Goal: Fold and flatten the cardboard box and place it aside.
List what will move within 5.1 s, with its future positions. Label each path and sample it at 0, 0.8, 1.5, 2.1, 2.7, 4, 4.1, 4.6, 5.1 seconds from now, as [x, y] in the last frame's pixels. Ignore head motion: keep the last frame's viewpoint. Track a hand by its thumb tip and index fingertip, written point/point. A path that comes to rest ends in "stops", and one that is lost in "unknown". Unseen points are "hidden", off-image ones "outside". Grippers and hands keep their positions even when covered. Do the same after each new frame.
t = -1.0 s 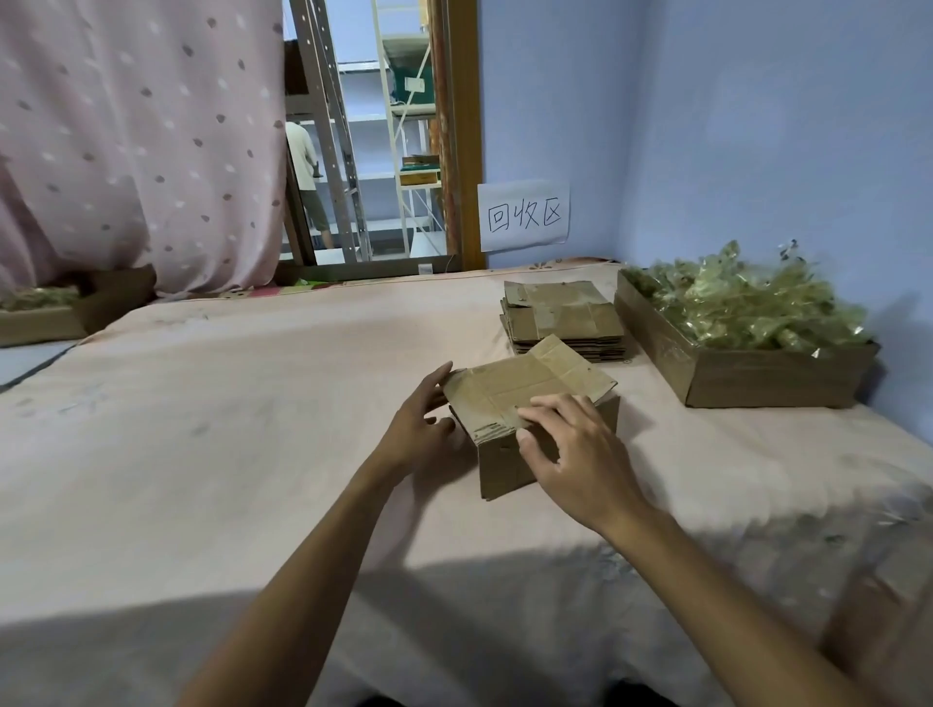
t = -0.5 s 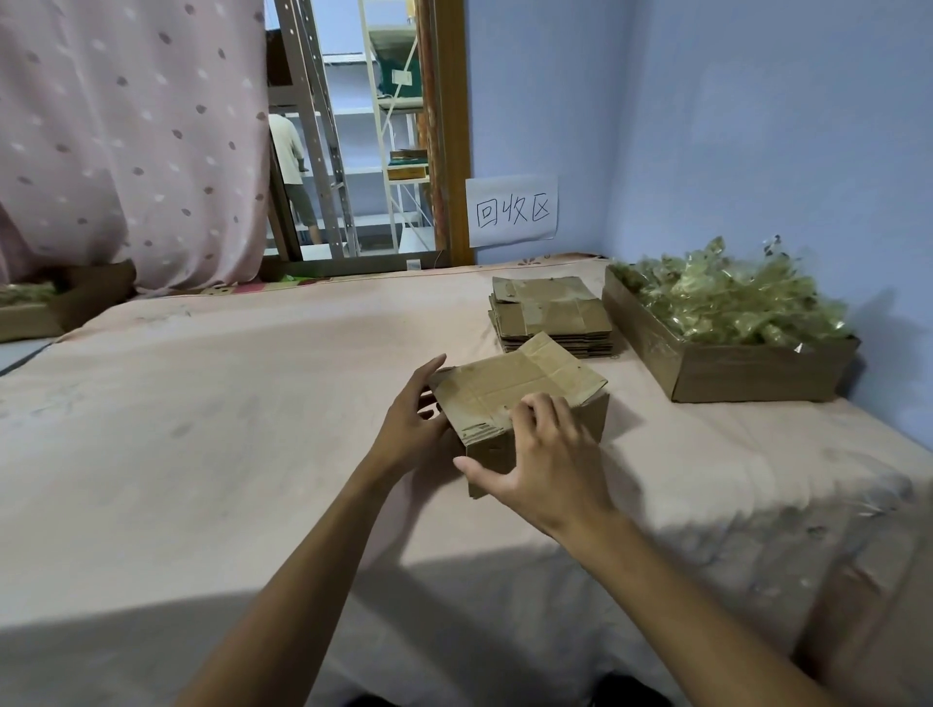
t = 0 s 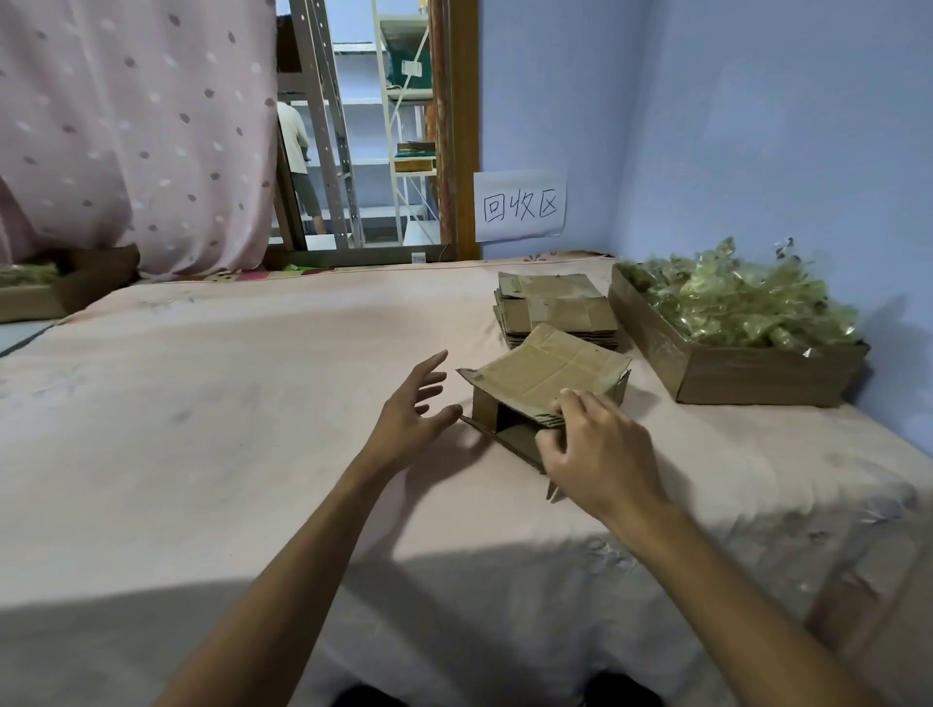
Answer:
small brown cardboard box: [544, 401] [572, 413] [557, 418] [525, 427] [531, 438] [492, 445] [491, 441] [489, 439] [489, 431]
left hand: [459, 408]/[445, 353] [549, 436]/[521, 385] [493, 448]/[509, 389] [461, 454]/[469, 446] [455, 463]/[464, 448] [490, 510]/[473, 454] [492, 507]/[473, 454] [492, 497]/[471, 450] [461, 462]/[446, 431]
right hand: [557, 433]/[562, 424] [608, 386]/[641, 410] [587, 393]/[619, 416] [543, 461]/[553, 464] [536, 436]/[549, 397] [529, 499]/[541, 449] [527, 467]/[537, 435] [528, 444]/[531, 414] [534, 444]/[540, 411]

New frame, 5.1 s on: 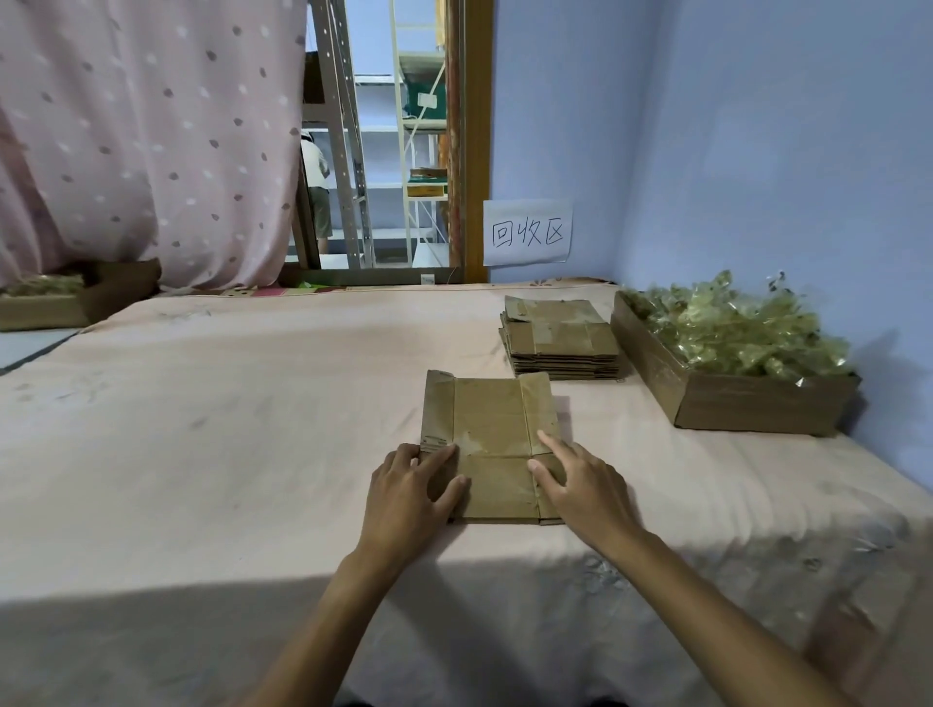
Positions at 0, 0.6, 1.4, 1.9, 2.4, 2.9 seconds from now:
small brown cardboard box: [491, 448] [546, 294] [554, 323] [550, 325] [548, 329] [552, 319]
left hand: [464, 476]/[449, 446] [514, 323]/[504, 289] [533, 332]/[524, 319] [535, 338]/[527, 335] [531, 338]/[534, 329] [534, 333]/[535, 345]
right hand: [534, 461]/[540, 429] [588, 304]/[592, 282] [596, 328]/[586, 329] [587, 332]/[571, 322] [567, 333]/[567, 327] [569, 332]/[573, 338]

